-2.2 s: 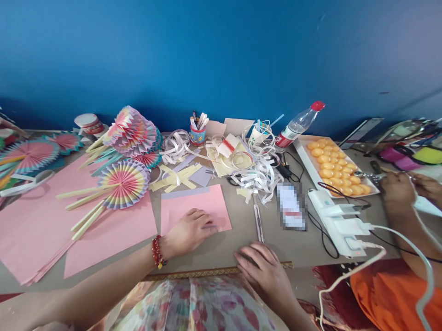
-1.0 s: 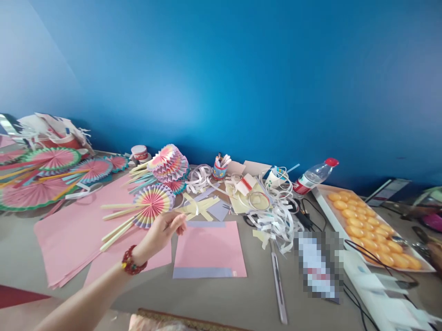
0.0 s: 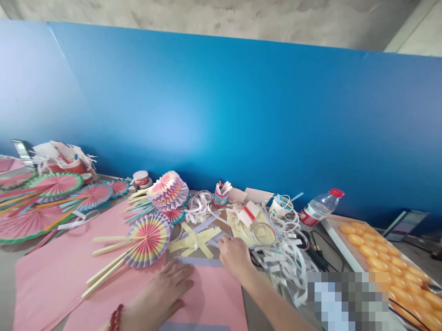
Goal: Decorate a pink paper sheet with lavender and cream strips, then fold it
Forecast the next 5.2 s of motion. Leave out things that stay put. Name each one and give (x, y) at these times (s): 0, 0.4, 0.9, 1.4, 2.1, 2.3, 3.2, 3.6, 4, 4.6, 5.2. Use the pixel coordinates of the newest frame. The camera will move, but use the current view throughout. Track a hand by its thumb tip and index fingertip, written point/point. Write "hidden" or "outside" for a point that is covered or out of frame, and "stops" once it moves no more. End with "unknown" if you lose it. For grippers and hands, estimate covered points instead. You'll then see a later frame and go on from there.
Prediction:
small lavender paper piece: (218, 239) (224, 234) (263, 223) (216, 263) (215, 214) (216, 216) (217, 217) (217, 217) (217, 217) (215, 216) (250, 241)
left hand: (180, 302)/(196, 287) (180, 288)/(193, 280) (185, 289)/(198, 271) (207, 263)/(203, 274) (214, 246)/(220, 243) (222, 251)/(226, 252) (237, 256)/(233, 266) (234, 264)/(231, 275) (227, 268)/(226, 278) (210, 305)/(212, 312) (203, 291)/(206, 296)
right hand: (224, 251)/(221, 248) (235, 233)/(229, 229) (285, 237)/(280, 231) (250, 261)/(243, 252) (263, 240)/(260, 240) (263, 236)/(262, 237) (246, 257)/(246, 269) (244, 265)/(246, 276) (245, 261)/(248, 270) (219, 227)/(216, 220) (260, 236)/(256, 232)

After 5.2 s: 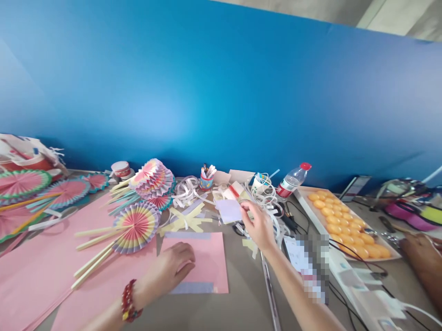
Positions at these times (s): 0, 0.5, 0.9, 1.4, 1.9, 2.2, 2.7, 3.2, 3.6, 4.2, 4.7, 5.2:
small lavender paper piece: (230, 211) (225, 247) (245, 264) (250, 289) (248, 283) (246, 284) (244, 284) (243, 285) (243, 286) stops
left hand: (192, 261)/(196, 265) (216, 246)/(212, 250) (229, 260)/(232, 263) (240, 295)/(238, 301) (238, 284)/(240, 292) (236, 285)/(241, 284) outside/(251, 322) outside/(249, 317) outside/(249, 320) outside/(248, 320) outside/(247, 318) outside/(245, 317)
right hand: (241, 209)/(238, 206) (238, 243)/(237, 238) (263, 272)/(255, 273) (266, 310)/(260, 310) (260, 296)/(262, 302) (259, 292)/(261, 299) (259, 290)/(262, 300) (258, 288)/(262, 299) (257, 290)/(262, 299) (257, 288)/(261, 299) (260, 293)/(257, 293) (270, 321)/(258, 305)

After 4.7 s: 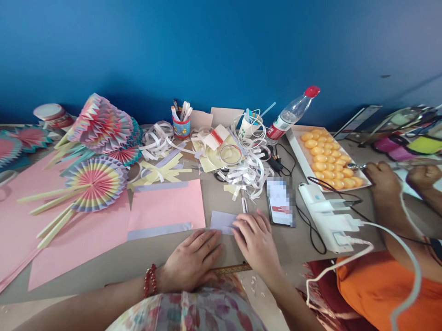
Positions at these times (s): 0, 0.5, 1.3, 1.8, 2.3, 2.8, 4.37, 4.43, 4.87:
silver utility knife: (244, 204) (244, 204) (244, 204) (250, 221) (241, 248) stops
left hand: (219, 280)/(223, 247) (218, 279)/(221, 246) (208, 242)/(212, 241) (214, 235)/(206, 240) (209, 207)/(222, 232) (181, 203)/(212, 222) (175, 210)/(205, 222) (176, 210)/(206, 223) (172, 212)/(196, 216)
right hand: (236, 229)/(233, 229) (242, 248)/(233, 237) (253, 241)/(249, 232) (251, 222)/(250, 218) (244, 232)/(239, 225) (215, 222)/(209, 225) (206, 210)/(204, 220) (208, 209)/(205, 220) (272, 224)/(275, 249)

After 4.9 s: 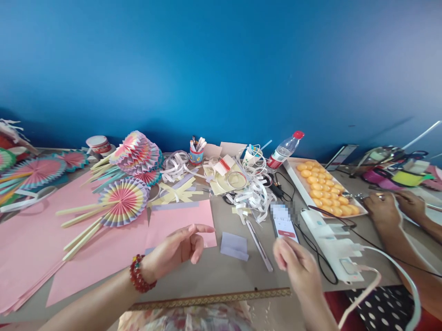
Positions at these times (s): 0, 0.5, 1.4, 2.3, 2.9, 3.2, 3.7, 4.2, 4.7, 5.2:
small lavender paper piece: (234, 246) (234, 246) (236, 233) (231, 227) (230, 226) (231, 227) (232, 227) (232, 227) (232, 227) (236, 229)
silver utility knife: (259, 245) (259, 245) (263, 258) (269, 253) (262, 250) (261, 253) (261, 253) (259, 254) (256, 252) (254, 251)
left hand: (195, 226)/(213, 231) (219, 249)/(224, 245) (232, 243)/(238, 240) (235, 273)/(235, 236) (235, 277)/(234, 235) (236, 277)/(236, 236) (241, 285)/(241, 239) unknown
right hand: (280, 241)/(285, 267) (325, 314)/(329, 330) (269, 251)/(264, 246) (275, 262)/(269, 251) (270, 260)/(261, 248) (270, 265)/(261, 252) (271, 266)/(261, 252) (272, 267)/(260, 253) (266, 265)/(255, 251) (264, 264)/(253, 252)

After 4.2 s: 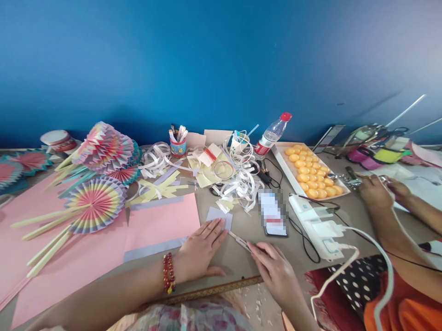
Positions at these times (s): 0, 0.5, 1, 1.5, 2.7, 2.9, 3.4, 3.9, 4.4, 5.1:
silver utility knife: (244, 245) (241, 243) (239, 242) (238, 242) (235, 241) (235, 241) (230, 238) (226, 236) (224, 236) (238, 220)
right hand: (257, 255)/(246, 242) (252, 253)/(241, 241) (250, 253)/(239, 242) (249, 252)/(239, 241) (245, 250)/(235, 240) (243, 249)/(233, 240) (238, 246)/(228, 236) (235, 244)/(226, 237) (232, 245)/(221, 237) (250, 235)/(241, 223)

